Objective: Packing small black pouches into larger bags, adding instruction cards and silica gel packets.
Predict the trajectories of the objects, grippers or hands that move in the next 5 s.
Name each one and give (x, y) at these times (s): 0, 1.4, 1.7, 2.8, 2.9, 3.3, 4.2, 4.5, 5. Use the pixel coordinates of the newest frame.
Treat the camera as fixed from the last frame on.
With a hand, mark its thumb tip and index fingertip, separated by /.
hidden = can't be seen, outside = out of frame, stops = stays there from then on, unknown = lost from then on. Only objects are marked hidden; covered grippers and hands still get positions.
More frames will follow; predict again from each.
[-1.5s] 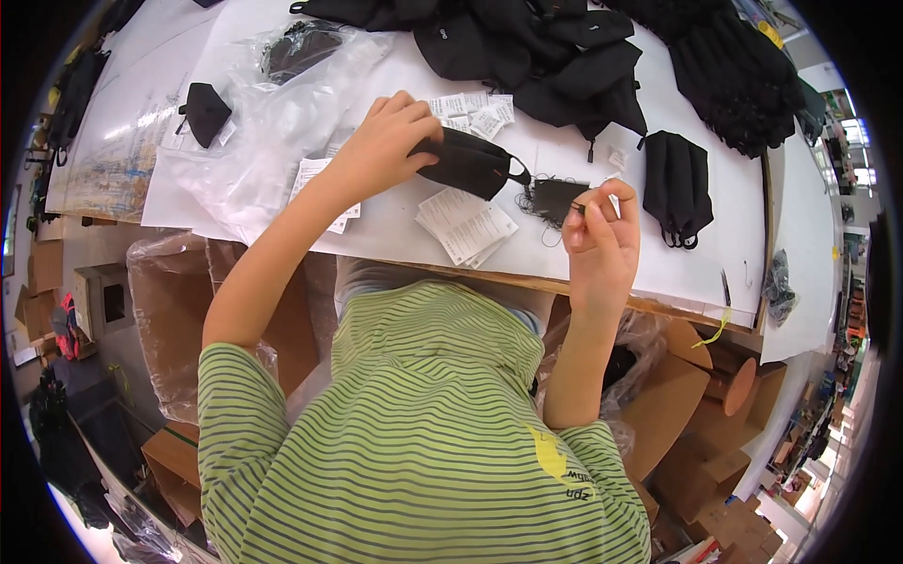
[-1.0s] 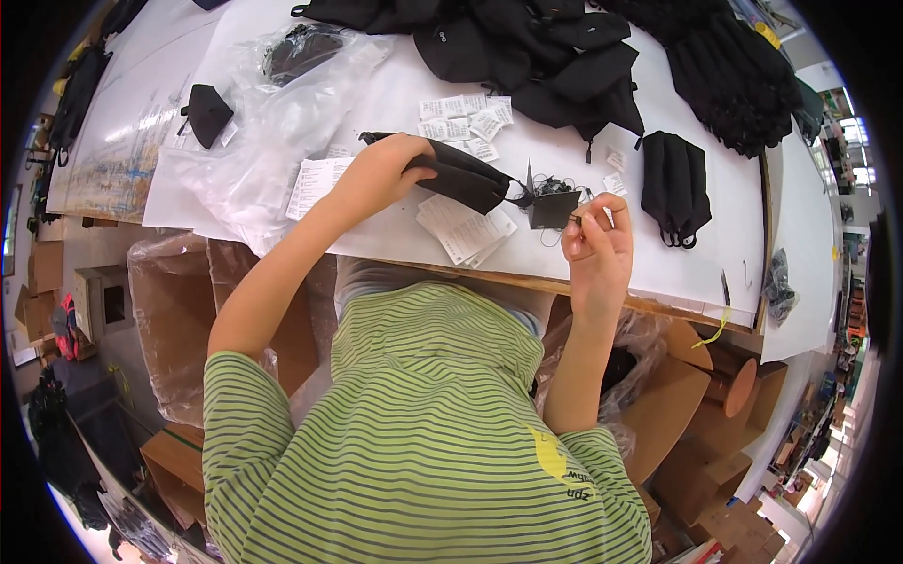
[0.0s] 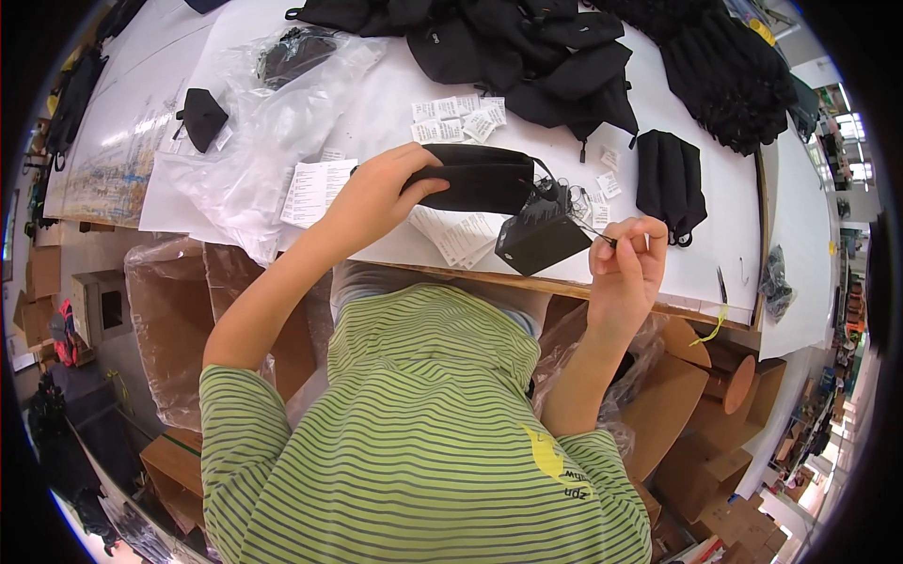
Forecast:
black zippered pouch: (466, 178) (466, 285) (469, 288) (452, 325) (450, 325) (450, 324) (478, 304) (477, 319) (463, 312)
black and white hang tag: (542, 241) (530, 310) (514, 335) (559, 222) (560, 223) (573, 227) (494, 258) hidden hidden
left hand: (436, 186)/(433, 171) (443, 297)/(430, 289) (444, 298)/(436, 290) (430, 336)/(416, 323) (429, 335)/(413, 322) (429, 333)/(412, 322) (448, 317)/(447, 296) (448, 324)/(451, 306) (453, 144)/(443, 118)
right hand: (621, 239)/(633, 228) (563, 265)/(552, 237) (517, 322)/(514, 289) (576, 230)/(552, 240) (573, 231)/(548, 246) (586, 231)/(567, 243) (523, 275)/(524, 280) (488, 336)/(495, 323) (494, 342)/(500, 329)

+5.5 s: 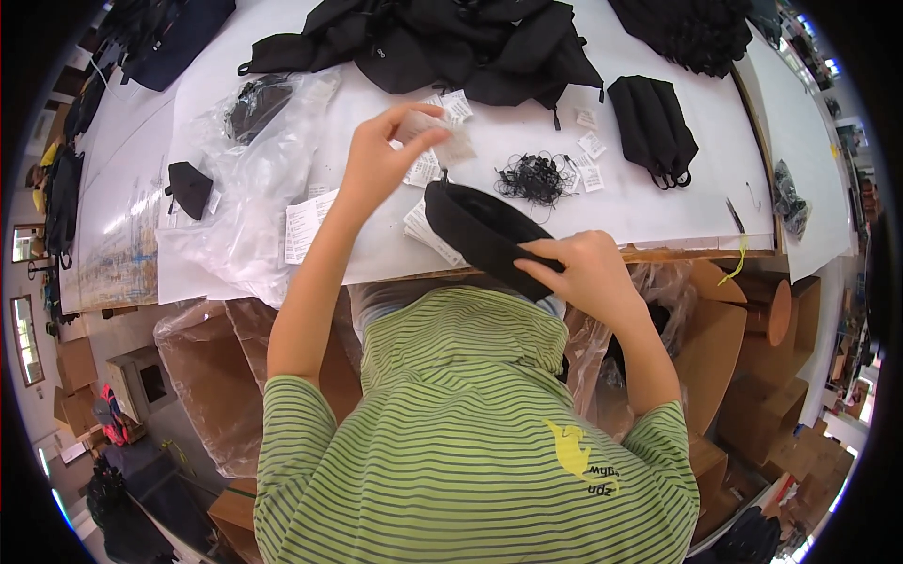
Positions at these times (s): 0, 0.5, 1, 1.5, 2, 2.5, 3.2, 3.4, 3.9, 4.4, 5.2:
black zippered pouch: (490, 238) (478, 226) (467, 219) (433, 189) (508, 257) (465, 221) (430, 204) (424, 191) (465, 201) (460, 214) (519, 199)
white silica gel packet: (420, 130) (401, 141) (393, 124) hidden hidden hidden hidden hidden hidden hidden hidden
left hand: (437, 136)/(430, 119) (429, 150)/(423, 123) (414, 138)/(401, 105) (447, 209)/(436, 180) (513, 259)/(503, 222) (458, 192)/(468, 186) (424, 172)/(437, 170) (402, 170)/(415, 164) (397, 212)/(386, 192) (412, 216)/(401, 210) (434, 214)/(422, 181)
right hand: (525, 267)/(529, 251) (515, 250)/(517, 237) (505, 246)/(506, 233) (489, 239)/(493, 227) (552, 199)/(544, 186) (501, 257)/(520, 250) (477, 284)/(487, 273) (504, 260)/(517, 235) (519, 250)/(526, 218) (515, 246)/(520, 224) (591, 201)/(591, 185)

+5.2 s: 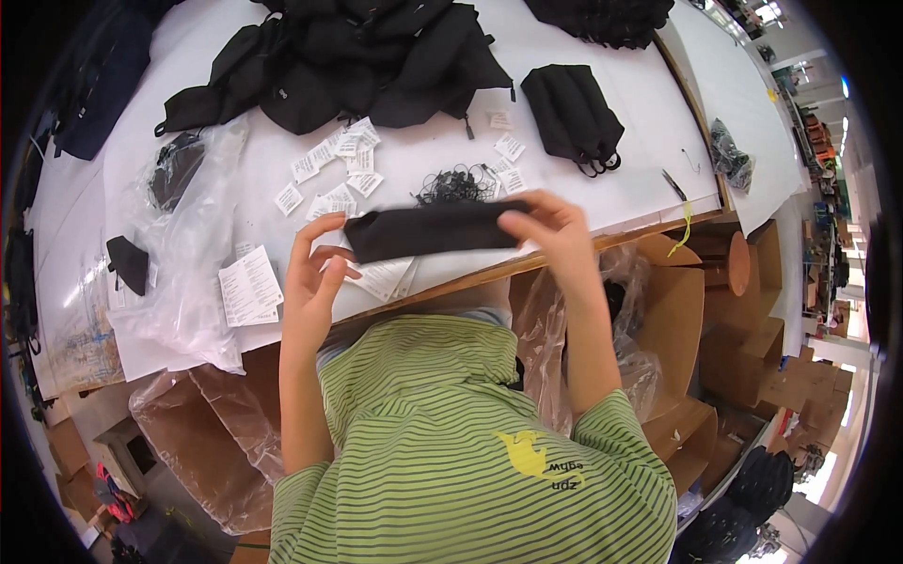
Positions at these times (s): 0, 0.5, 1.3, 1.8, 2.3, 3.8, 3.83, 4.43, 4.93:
black zippered pouch: (435, 230) (614, 110) (623, 118) stops
folded instruction card: (378, 275) (378, 275) (334, 279) (315, 291) (308, 309) (472, 321) (474, 318) hidden hidden
black tag string: hidden hidden (459, 166) (449, 158) (421, 206) (472, 268) (479, 271) hidden hidden
left hand: (354, 259)/(338, 225) (368, 267)/(334, 236) (366, 271)/(339, 257) (374, 279)/(345, 253) (364, 279)/(359, 259) (473, 346)/(467, 316) (477, 347)/(470, 313) (476, 339)/(472, 301) (364, 256)/(319, 221)
right hand: (515, 213)/(514, 195) (630, 125)/(631, 134) (459, 166)/(467, 163) (449, 145)/(451, 143) (429, 209)/(424, 175) (474, 264)/(478, 262) (480, 268)/(483, 266) (503, 291)/(500, 284) (496, 290)/(492, 285)

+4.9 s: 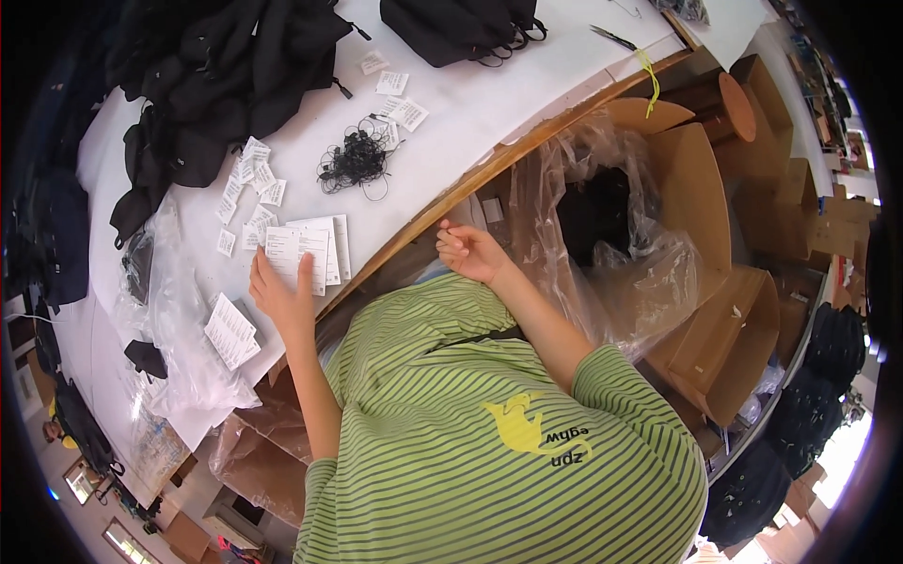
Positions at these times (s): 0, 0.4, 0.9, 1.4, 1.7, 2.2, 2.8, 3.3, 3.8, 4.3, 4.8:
folded instruction card: (295, 258) (295, 258) (295, 258) (295, 258) (295, 258) (295, 258) (307, 260) (322, 286) (335, 294) (346, 331) (354, 322)
black tag string: hidden hidden hidden hidden hidden hidden hidden (377, 257) (347, 270) (351, 297) (336, 289)
left hand: (308, 258)/(259, 249) (309, 259)/(265, 246) (313, 264)/(269, 248) (308, 261)/(264, 248) (311, 261)/(268, 248) (311, 261)/(269, 249) (301, 265)/(278, 257) (346, 287)/(315, 259) (343, 297)/(332, 275) (329, 311)/(339, 297) (329, 286)/(330, 289)
right hand: (454, 230)/(447, 226) (446, 227)/(445, 224) (445, 226)/(445, 226) (450, 227)/(450, 225) (452, 227)/(452, 225) (452, 227)/(453, 225) (452, 228)/(451, 225) (379, 260)/(367, 235) (359, 277)/(346, 237) (357, 294)/(354, 283) (347, 287)/(349, 284)

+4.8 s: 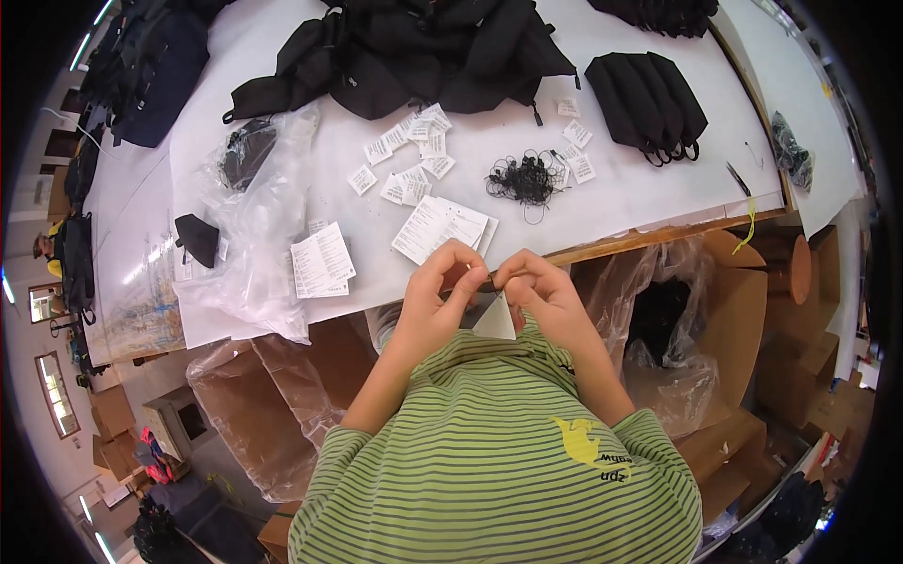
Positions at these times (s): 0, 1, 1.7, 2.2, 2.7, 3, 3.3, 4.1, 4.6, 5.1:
folded instruction card: (491, 314) (510, 262) (448, 295) (438, 295) (477, 282) (481, 293) (480, 296) hidden hidden (488, 302)
black tag string: (490, 279) (520, 268) (433, 283) (440, 272) (478, 298) (485, 303) (485, 303) (477, 300) (470, 308) hidden
black zippered pouch: hidden (416, 195) (423, 210) (437, 213) (442, 221) (446, 227) (446, 228) (448, 229) (455, 229) (445, 227)
left hand: (483, 273)/(479, 276) (399, 146)/(381, 119) (411, 285)/(403, 274) (412, 274)/(406, 267) (469, 309)/(465, 299) (475, 315)/(472, 306) (476, 313)/(472, 306) (475, 313)/(471, 306) (475, 316)/(471, 309) (457, 259)/(455, 262)
right hand: (506, 283)/(503, 281) (525, 267)/(522, 267) (456, 286)/(456, 282) (476, 279)/(475, 259) (495, 283)/(499, 264) (493, 288)/(499, 271) (490, 289)/(496, 273) (482, 294)/(495, 290) (479, 302)/(489, 295) (607, 266)/(603, 268)

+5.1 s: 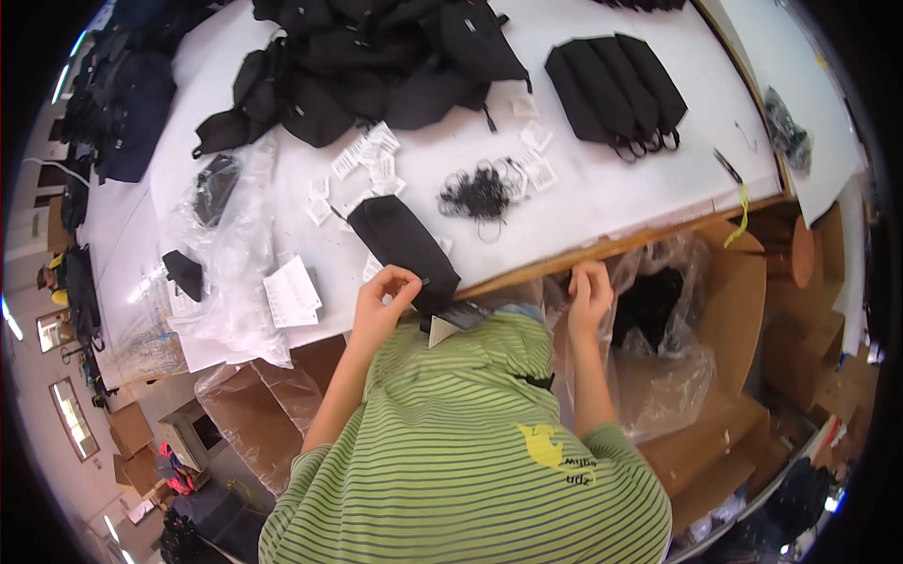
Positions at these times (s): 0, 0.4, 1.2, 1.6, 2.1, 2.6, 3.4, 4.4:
folded instruction card: hidden hidden hidden hidden (598, 333) (537, 187) hidden (494, 211)
folded instruction card: (451, 323) (444, 308) (461, 306) (453, 294) (450, 271) (461, 264) (485, 291) hidden
black zippered pouch: (404, 251) (403, 229) (397, 217) (408, 208) (414, 182) (417, 178) (430, 160) (418, 287)
left hand: (416, 283)/(415, 285) (412, 259)/(408, 256) (407, 269)/(402, 258) (414, 253)/(412, 241) (422, 212)/(418, 210) (414, 204)/(410, 203) (397, 287)/(393, 269) (392, 317)/(393, 303)
right hand: (580, 273)/(575, 276) (565, 285)/(563, 282) (460, 279)/(458, 276) (511, 292)/(511, 288) (603, 328)/(595, 322) (556, 178)/(552, 163) (458, 165)/(449, 155) (441, 268)/(431, 254)

